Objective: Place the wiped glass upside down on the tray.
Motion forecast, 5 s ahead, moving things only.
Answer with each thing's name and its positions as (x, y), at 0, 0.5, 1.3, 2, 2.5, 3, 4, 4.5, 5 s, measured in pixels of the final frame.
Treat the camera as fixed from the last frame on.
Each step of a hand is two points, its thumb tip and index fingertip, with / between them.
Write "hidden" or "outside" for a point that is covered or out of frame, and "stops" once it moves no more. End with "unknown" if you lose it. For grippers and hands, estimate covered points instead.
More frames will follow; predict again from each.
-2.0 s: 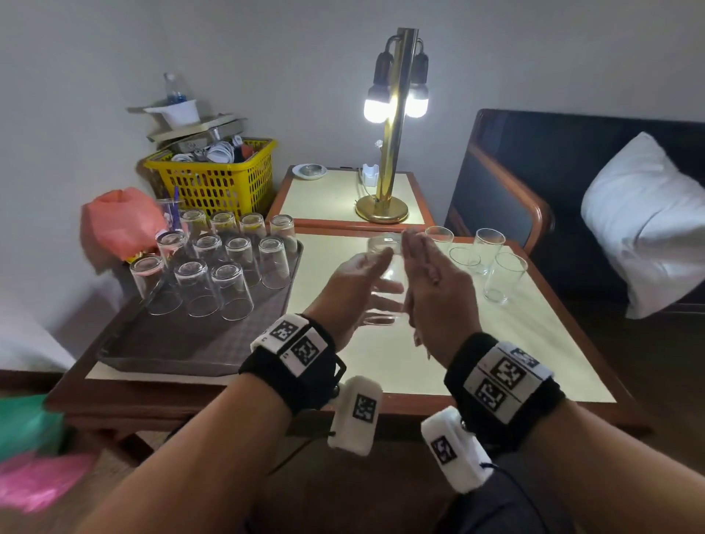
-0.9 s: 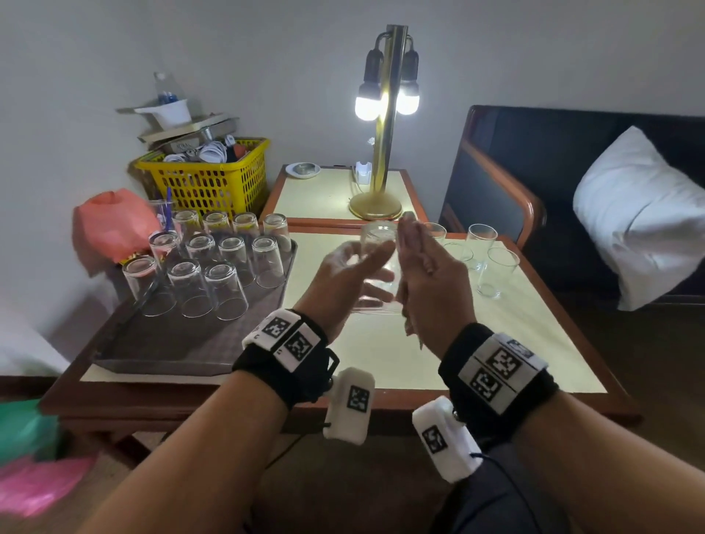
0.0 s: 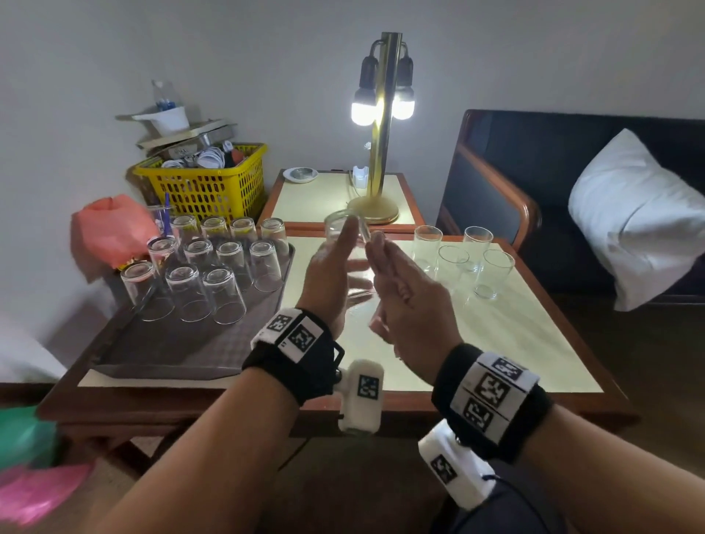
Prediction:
clear drinking glass: (351, 257) (351, 256) (346, 255) (378, 279) (379, 277) (374, 279) (361, 254) (350, 254) (357, 257)
small pink cloth: (397, 280) (398, 279) (390, 278) (420, 261) (416, 267) (409, 269) (402, 275) (393, 279) (403, 274)
left hand: (359, 222)/(369, 240) (365, 225)/(368, 242) (355, 220)/(364, 241) (386, 248)/(381, 263) (377, 245)/(378, 261) (366, 241)/(381, 260) (360, 220)/(378, 242) (359, 218)/(368, 235) (362, 218)/(373, 235)
right hand: (378, 268)/(381, 232) (380, 267)/(384, 235) (376, 261)/(376, 231) (399, 255)/(400, 229) (395, 256)/(399, 228) (392, 255)/(395, 231) (386, 257)/(387, 229) (379, 265)/(380, 232) (388, 255)/(386, 231)

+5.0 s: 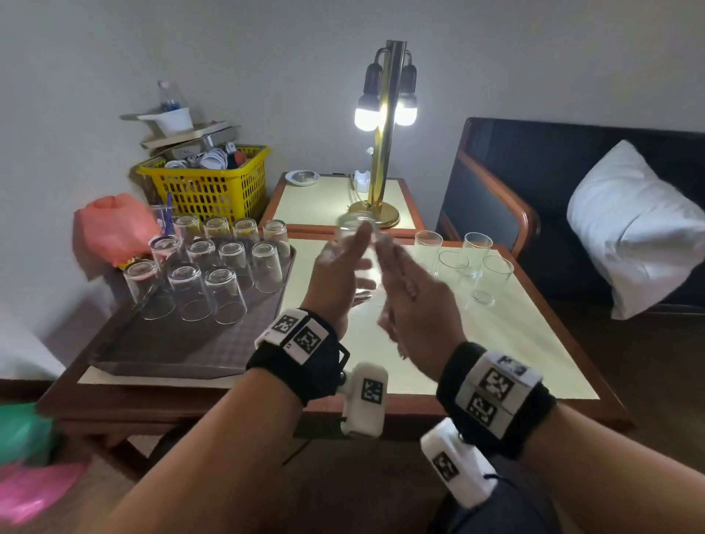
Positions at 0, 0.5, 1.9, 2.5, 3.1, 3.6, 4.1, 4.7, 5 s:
clear drinking glass: (359, 260) (381, 292) (385, 325) (379, 325) (382, 319) (381, 316) (394, 316) (388, 310) (390, 311)
small pink cloth: (404, 277) (411, 244) (399, 308) (397, 311) (402, 296) (404, 302) (401, 294) (410, 295) (411, 295)
left hand: (366, 221)/(375, 238) (402, 281)/(373, 267) (408, 338)/(378, 297) (403, 340)/(372, 298) (405, 330)/(373, 287) (405, 329)/(374, 284) (416, 332)/(386, 289) (409, 324)/(382, 280) (411, 324)/(384, 279)
right hand: (391, 258)/(389, 235) (396, 239)/(386, 219) (402, 313)/(382, 298) (401, 318)/(382, 299) (404, 301)/(387, 284) (404, 307)/(386, 286) (399, 301)/(383, 281) (408, 299)/(392, 278) (410, 299)/(395, 279)

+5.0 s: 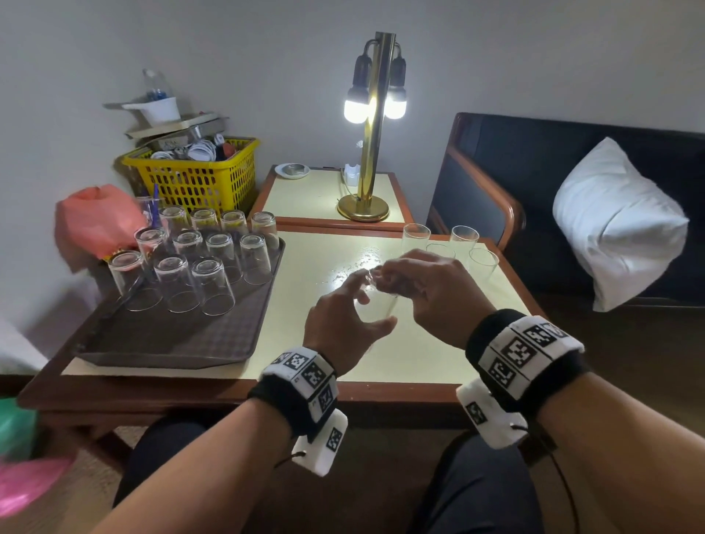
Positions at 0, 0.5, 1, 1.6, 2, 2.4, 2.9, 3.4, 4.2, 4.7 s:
clear drinking glass: (376, 299) (378, 308) (329, 284) (344, 299) (347, 296) (347, 283) (350, 273) (355, 279) (356, 278) (347, 277)
small pink cloth: (397, 283) (390, 285) (364, 298) (352, 305) (354, 303) (355, 290) (359, 281) (363, 287) (363, 282) (355, 285)
left hand: (397, 313)/(370, 269) (398, 314)/(367, 274) (328, 254)/(307, 258) (345, 279)/(329, 284) (351, 265)/(324, 268) (351, 251)/(321, 248) (349, 240)/(324, 233) (358, 255)/(326, 249) (356, 247)/(333, 234) (343, 250)/(322, 238)
right hand: (395, 287)/(380, 267) (387, 291)/(374, 266) (353, 292)/(359, 288) (343, 341)/(323, 291) (347, 340)/(323, 301) (360, 320)/(317, 279) (368, 311)/(314, 274) (369, 321)/(323, 279) (354, 326)/(329, 267) (341, 325)/(317, 275)

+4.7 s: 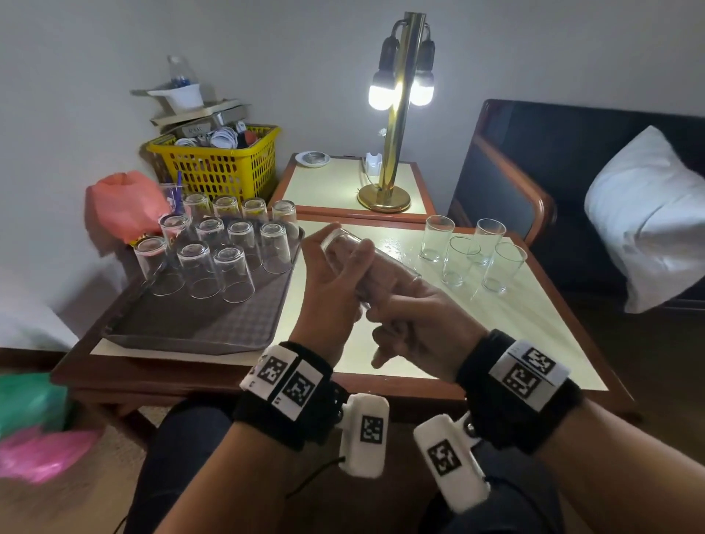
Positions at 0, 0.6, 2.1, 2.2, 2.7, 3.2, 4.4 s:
clear drinking glass: (371, 271) (378, 274) (387, 269) (384, 269) (383, 270) (385, 273) (392, 272)
small pink cloth: (381, 280) (384, 282) (393, 278) (392, 278) (392, 280) (395, 283) (401, 279)
left hand: (369, 243)/(346, 230) (374, 244)/(352, 236) (384, 234)/(357, 225) (379, 235)/(354, 229) (394, 242)/(358, 230) (394, 243)/(362, 234) (395, 252)/(368, 236)
right hand: (366, 321)/(341, 268) (373, 322)/(346, 269) (390, 316)/(353, 254) (388, 320)/(347, 261) (388, 320)/(346, 279) (391, 322)/(351, 278) (386, 323)/(364, 270)

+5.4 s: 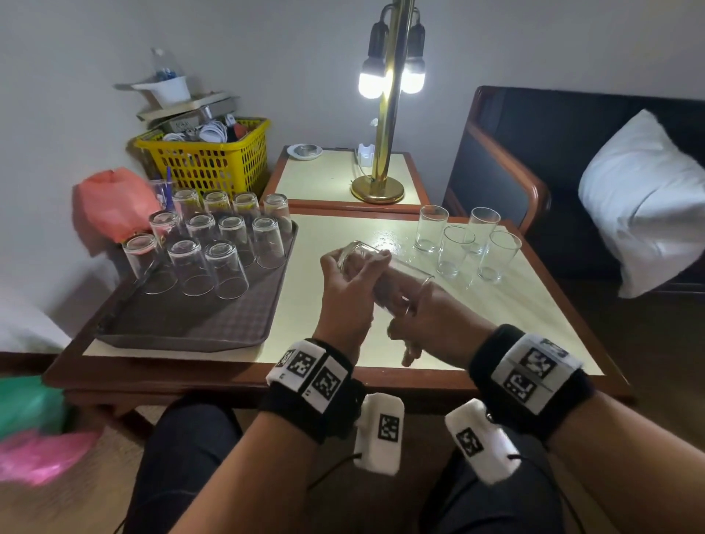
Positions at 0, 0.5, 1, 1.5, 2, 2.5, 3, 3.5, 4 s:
clear drinking glass: (384, 279) (384, 267) (378, 265) (377, 270) (372, 274) (380, 263) (375, 260) (382, 258) (376, 262)
small pink cloth: (390, 286) (390, 276) (385, 275) (385, 277) (379, 280) (387, 271) (384, 268) (390, 264) (384, 273)
left hand: (386, 249)/(362, 246) (380, 239)/(353, 235) (378, 233)/(351, 227) (377, 233)/(351, 233) (365, 237)/(345, 236) (379, 229)/(356, 223) (375, 226)/(349, 224) (384, 230)/(354, 220) (367, 231)/(360, 242)
right hand: (386, 327)/(356, 264) (386, 314)/(354, 250) (390, 311)/(345, 257) (389, 311)/(339, 266) (383, 315)/(339, 261) (387, 309)/(344, 255) (383, 307)/(340, 248) (392, 304)/(347, 253) (380, 306)/(353, 243)

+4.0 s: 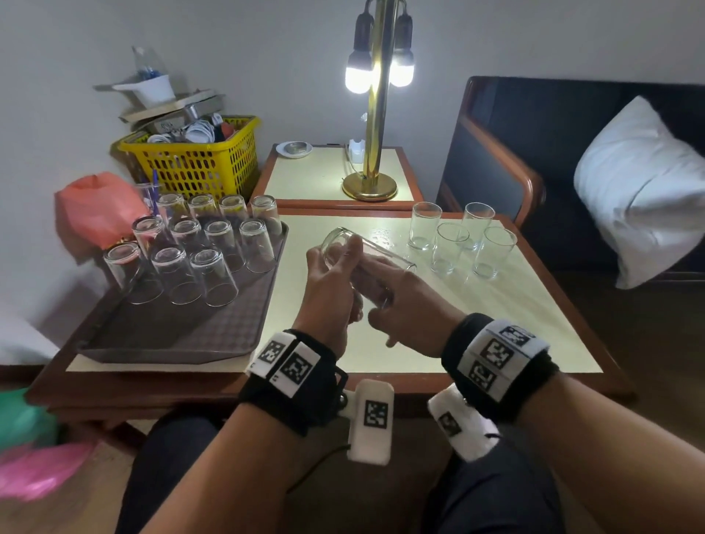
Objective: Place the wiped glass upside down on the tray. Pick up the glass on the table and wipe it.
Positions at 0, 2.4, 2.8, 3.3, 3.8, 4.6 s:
clear drinking glass: (367, 265) (245, 277) stops
clear drinking glass: (448, 249) (448, 249) (448, 249) (448, 248) (424, 249) (365, 291)
small pink cloth: (373, 280) (551, 358) (553, 361) (550, 366) (539, 314) (411, 284)
left hand: (354, 236)/(347, 247) (351, 243)/(329, 226) (454, 257)/(429, 243) (464, 253)/(438, 239) (450, 236)/(422, 239) (367, 242)/(367, 259)
right hand: (370, 314)/(340, 250) (545, 372)/(550, 348) (541, 375)/(550, 345) (540, 380)/(552, 349) (528, 318)/(526, 298) (394, 293)/(403, 279)

